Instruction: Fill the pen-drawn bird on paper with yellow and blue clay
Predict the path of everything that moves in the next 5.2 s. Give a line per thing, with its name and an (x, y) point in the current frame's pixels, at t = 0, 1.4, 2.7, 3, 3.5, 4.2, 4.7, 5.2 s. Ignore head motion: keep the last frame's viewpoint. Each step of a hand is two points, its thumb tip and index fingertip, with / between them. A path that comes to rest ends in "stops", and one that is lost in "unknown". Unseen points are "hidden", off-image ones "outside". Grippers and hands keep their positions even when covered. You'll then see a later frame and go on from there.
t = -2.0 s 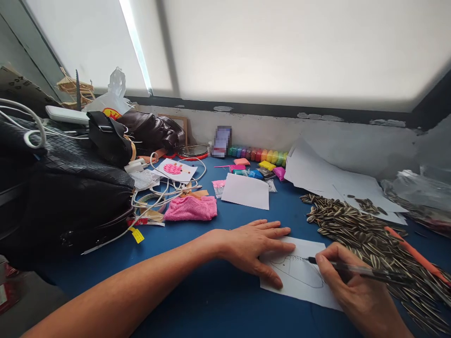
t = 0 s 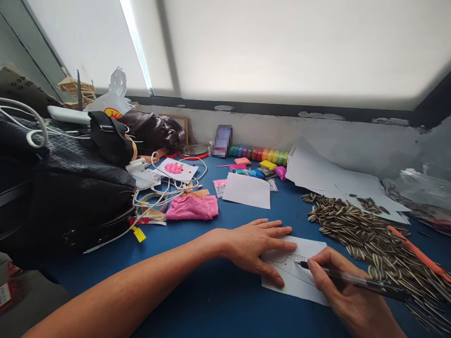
black gel pen: (352, 279) (361, 278) (367, 272) (361, 273) (359, 274) (361, 271) (360, 271) (367, 268)
right hand: (308, 260)/(313, 278) (315, 257)/(320, 278) (322, 255)/(328, 275) (318, 256)/(323, 275) (317, 256)/(323, 277) (321, 254)/(327, 275) (320, 254)/(326, 276) (326, 252)/(333, 273)

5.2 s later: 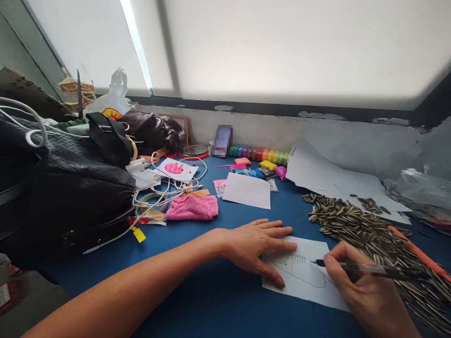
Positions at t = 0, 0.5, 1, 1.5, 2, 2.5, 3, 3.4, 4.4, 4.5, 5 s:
black gel pen: (369, 269) (366, 268) (368, 271) (354, 280) (352, 281) (352, 283) (357, 282) (357, 283) (359, 278) (359, 278) (366, 278)
right hand: (326, 252)/(333, 273) (324, 252)/(330, 273) (324, 254)/(331, 276) (311, 261)/(315, 281) (309, 262)/(314, 280) (309, 264)/(313, 283) (313, 261)/(317, 281) (311, 261)/(317, 282) (315, 260)/(320, 281) (315, 259)/(321, 281) (319, 259)/(326, 282)

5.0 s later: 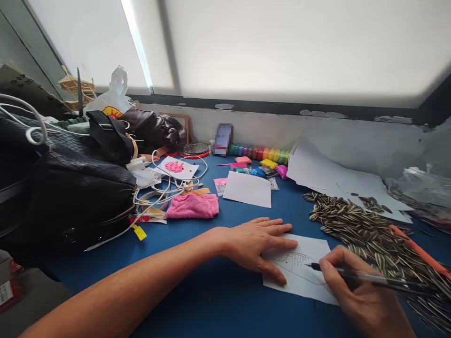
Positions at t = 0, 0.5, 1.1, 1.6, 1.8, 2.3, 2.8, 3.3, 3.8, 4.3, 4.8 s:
black gel pen: (368, 277) (361, 273) (365, 277) (367, 272) (364, 271) (366, 272) (369, 268) stops
right hand: (321, 258)/(327, 280) (316, 257)/(322, 276) (321, 257)/(328, 279) (322, 256)/(328, 277) (320, 255)/(327, 277) (321, 256)/(330, 279) (327, 252)/(334, 274) stops

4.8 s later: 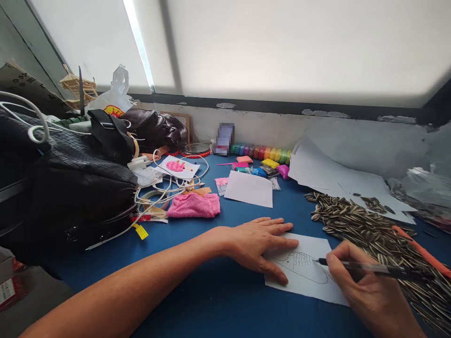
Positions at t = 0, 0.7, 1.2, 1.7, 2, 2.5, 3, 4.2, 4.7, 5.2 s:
black gel pen: (371, 268) (370, 265) (365, 265) (368, 267) (367, 267) (366, 268) (369, 267) (356, 281) stops
white paper with pen-drawn bird: (305, 268) (300, 258) stops
right hand: (328, 253)/(334, 273) (328, 249)/(333, 267) (324, 249)/(328, 264) (326, 250)/(330, 267) (323, 251)/(328, 268) (323, 250)/(326, 268) (327, 249)/(331, 267) (310, 261)/(311, 272) (307, 261)/(309, 272) (308, 262)/(311, 276)

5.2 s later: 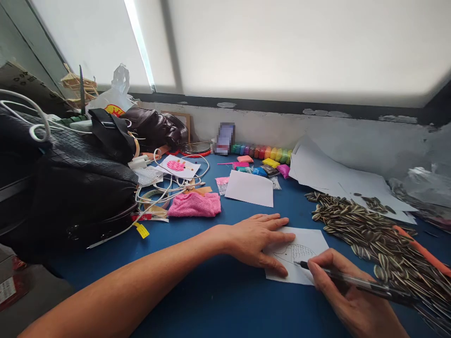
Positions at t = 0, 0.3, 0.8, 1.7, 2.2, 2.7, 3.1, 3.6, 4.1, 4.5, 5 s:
black gel pen: (354, 281) (361, 279) (358, 278) (365, 280) (364, 279) (362, 280) (357, 280) (359, 281) (367, 275) (362, 272) (361, 274)
right hand: (309, 261)/(312, 275) (314, 257)/(318, 274) (312, 258)/(315, 274) (314, 258)/(318, 273) (316, 259)/(319, 277) (314, 259)/(319, 278) (312, 260)/(314, 277) (313, 262)/(316, 280) (320, 255)/(324, 271) (317, 256)/(322, 273) (317, 257)/(323, 275)

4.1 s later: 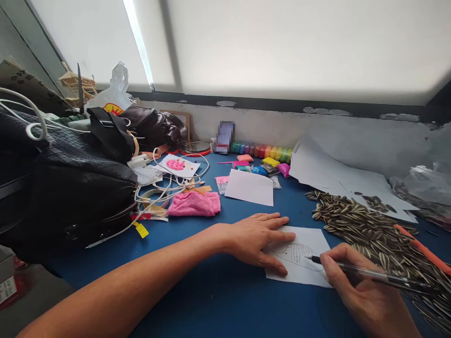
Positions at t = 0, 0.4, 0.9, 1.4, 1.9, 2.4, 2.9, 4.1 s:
right hand: (321, 254)/(325, 271) (318, 256)/(322, 272) (318, 256)/(324, 274) (317, 258)/(324, 277) (317, 259)/(324, 278) (316, 261)/(324, 280) (326, 251)/(329, 270) (322, 254)/(328, 275)

